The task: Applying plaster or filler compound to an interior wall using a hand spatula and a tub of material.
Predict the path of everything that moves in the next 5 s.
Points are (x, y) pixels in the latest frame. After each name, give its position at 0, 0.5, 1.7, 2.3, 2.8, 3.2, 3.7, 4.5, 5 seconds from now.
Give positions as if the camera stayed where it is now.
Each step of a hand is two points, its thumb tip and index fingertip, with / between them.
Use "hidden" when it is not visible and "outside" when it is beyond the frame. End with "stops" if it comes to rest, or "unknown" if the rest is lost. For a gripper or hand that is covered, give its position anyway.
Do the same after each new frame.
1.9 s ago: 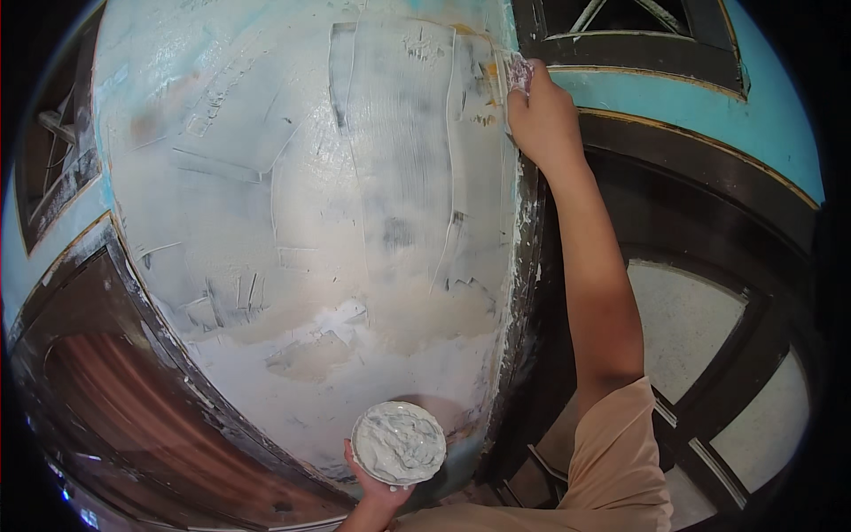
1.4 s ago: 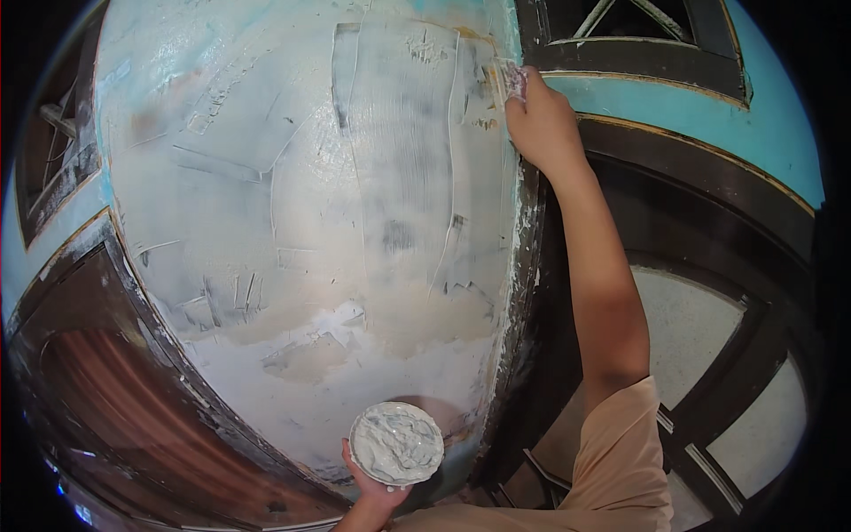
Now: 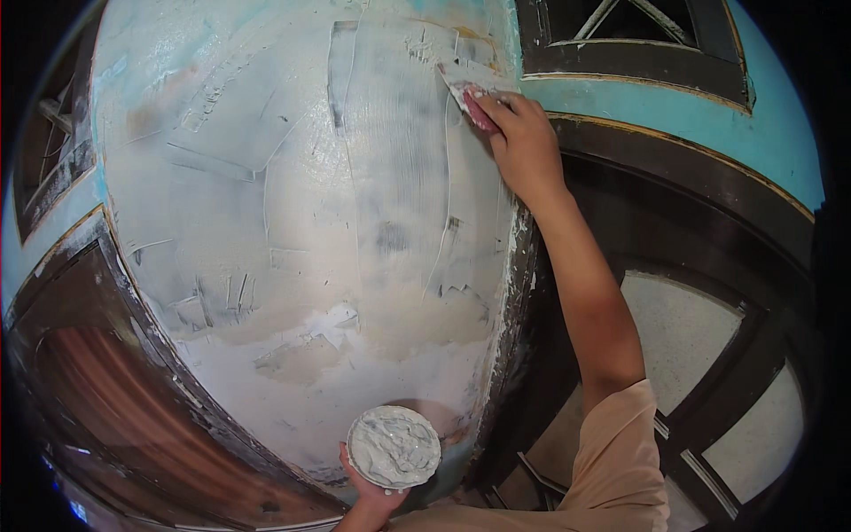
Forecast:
round tub of plaster: (394, 447) hidden (412, 449) (389, 465) (380, 456) (386, 447) (365, 458) (295, 404) (263, 389)
red plastic spatula: (472, 96) (476, 107) (466, 287) (458, 395) (433, 411) (412, 422) (422, 414) (295, 343) (248, 337)
right hand: (497, 128)/(477, 97) (501, 128)/(486, 105) (475, 311)/(465, 300) (468, 413)/(462, 401) (451, 412)/(441, 400) (434, 433)/(420, 427) (448, 420)/(435, 412) (327, 347)/(295, 296) (262, 328)/(235, 299)

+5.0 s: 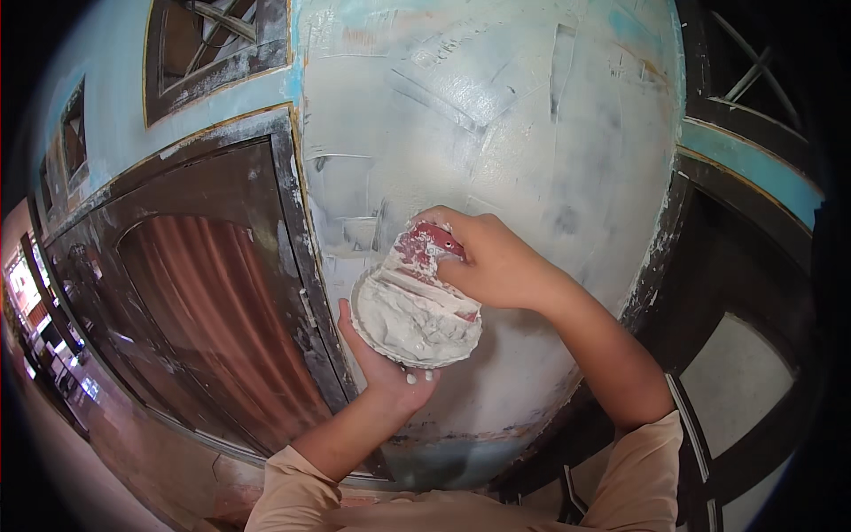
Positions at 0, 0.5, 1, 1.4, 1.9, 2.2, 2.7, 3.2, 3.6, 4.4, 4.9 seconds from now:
round tub of plaster: (414, 321) (398, 317) (414, 303) (421, 303) (422, 316) (429, 319) (441, 328) (428, 342) (426, 323) (417, 330) (438, 324)
red plastic spatula: (425, 266) (435, 242) (503, 192) outside (590, 22) outside (601, 48) (641, 14) (455, 253) (426, 299) (530, 160)
left hand: (342, 299)/(405, 271) (328, 300)/(392, 269) (333, 297)/(400, 263) (341, 299)/(409, 267) (351, 308)/(410, 282) (358, 311)/(412, 283) (370, 315)/(426, 288) (355, 330)/(418, 302) (346, 314)/(411, 283) (337, 326)/(398, 287) (356, 318)/(423, 284)
right hand: (444, 261)/(421, 229) (464, 234)/(463, 207) (529, 212)/(531, 175) (649, 10)/outside (612, 41)/(599, 22) (632, 4)/outside (617, 81)/(603, 54) (661, 44)/(648, 12) (488, 268)/(464, 237) (481, 315)/(447, 284) (579, 162)/(580, 140)

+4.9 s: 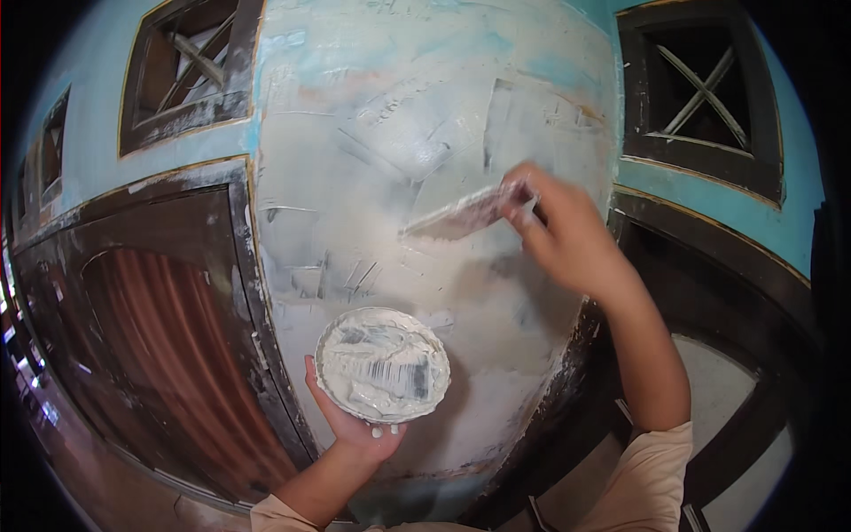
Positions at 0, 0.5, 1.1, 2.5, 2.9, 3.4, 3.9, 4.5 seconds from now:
round tub of plaster: (382, 364) (394, 368) (385, 359) (387, 367) (398, 373) (411, 390) (406, 394) (405, 384)
red plastic spatula: (463, 214) (567, 61) (566, 27) (592, 24) (545, 56) (546, 94) (587, 51) (554, 58)
left hand: (306, 359)/(368, 328) (326, 360)/(381, 335) (312, 344)/(371, 322) (319, 350)/(376, 332) (328, 357)/(384, 334) (343, 375)/(401, 353) (334, 380)/(395, 355) (341, 369)/(392, 349)
right hand: (509, 213)/(510, 193) (585, 52)/(590, 28) (576, 24)/(579, 3) (602, 14)/(605, 6) (561, 78)/(553, 55) (562, 117)/(552, 91) (610, 42)/(622, 22) (558, 50)/(583, 58)

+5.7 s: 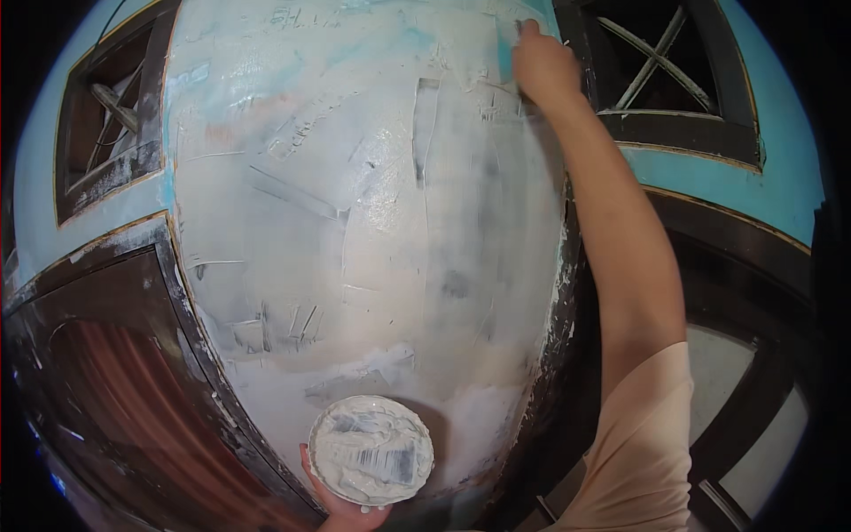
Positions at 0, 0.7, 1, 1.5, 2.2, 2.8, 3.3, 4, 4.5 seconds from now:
round tub of plaster: (371, 450) (370, 455) (367, 456) (366, 456) (382, 467) (335, 470) (291, 490) (306, 480) (313, 479)
red plastic spatula: (521, 29) (416, 46) (443, 54) (482, 68) (527, 89) (352, 30) (197, 69) (226, 33) (203, 107)
left hand: (299, 446)/(351, 415) (301, 453)/(353, 423) (294, 456)/(347, 424) (298, 456)/(342, 429) (310, 467)/(365, 437) (274, 468)/(303, 443) (232, 498)/(261, 471) (241, 481)/(286, 447) (253, 484)/(296, 450)
right hand: (524, 45)/(533, 37) outside (538, 16)/(544, 18) (401, 16)/(400, 24) (539, 47)/(545, 39) (279, 43)/(278, 35) (140, 100)/(143, 93) outside (203, 154)/(202, 154)

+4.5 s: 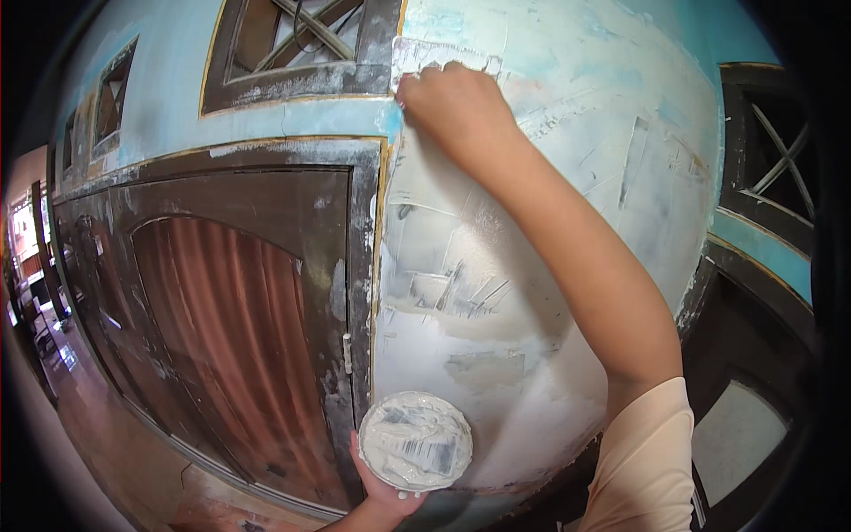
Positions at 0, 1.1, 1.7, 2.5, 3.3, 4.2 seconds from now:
round tub of plaster: (415, 442) (423, 446) (401, 467) (420, 463) (469, 427) (442, 421)
red plastic spatula: (441, 57) (476, 411) (466, 431) (425, 462) (613, 234) (601, 46)
left hand: (351, 433)/(405, 410) (363, 432)/(413, 415) (349, 450)/(398, 440) (371, 453)/(416, 440) (405, 420)/(464, 390) (378, 420)/(424, 392)
right hand: (430, 101)/(427, 100) (502, 413)/(497, 408) (485, 429)/(486, 418) (449, 478)/(430, 465) (641, 239)/(642, 221) (631, 35)/(643, 38)

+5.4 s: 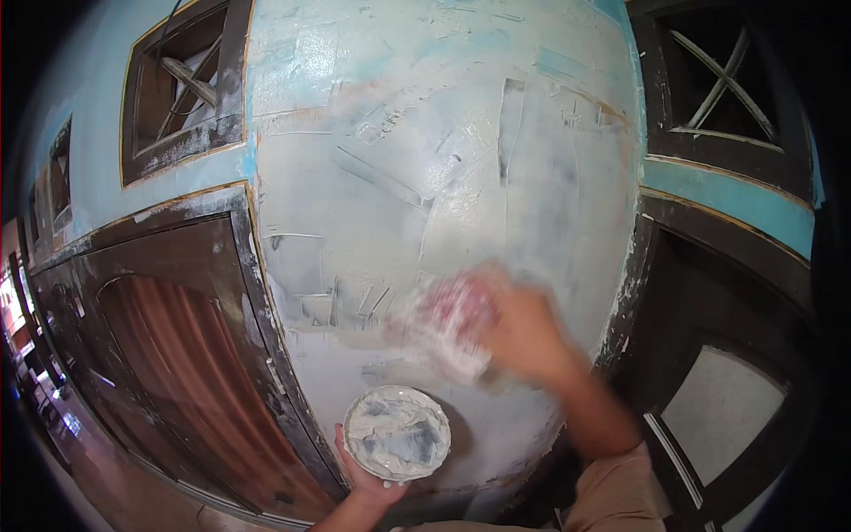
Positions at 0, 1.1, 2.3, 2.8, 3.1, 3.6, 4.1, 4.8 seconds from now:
round tub of plaster: (396, 432) (399, 445) (375, 454) (375, 454) (376, 460) (365, 455) (362, 454) (353, 456)
red plastic spatula: (445, 323) (462, 396) (384, 424) (366, 429) (371, 420) (362, 412) (349, 417) (338, 439)
left hand: (335, 426)/(386, 405) (338, 444)/(383, 418) (321, 444)/(362, 422) (325, 442)/(363, 423) (324, 443)/(366, 426) (313, 441)/(355, 422) (315, 439)/(354, 424) (307, 441)/(351, 427)
right hand: (473, 320)/(470, 287) (483, 394)/(481, 384) (403, 433)/(390, 402) (387, 434)/(371, 408) (392, 427)/(375, 403) (380, 419)/(368, 392) (367, 422)/(354, 399) (362, 445)/(343, 426)

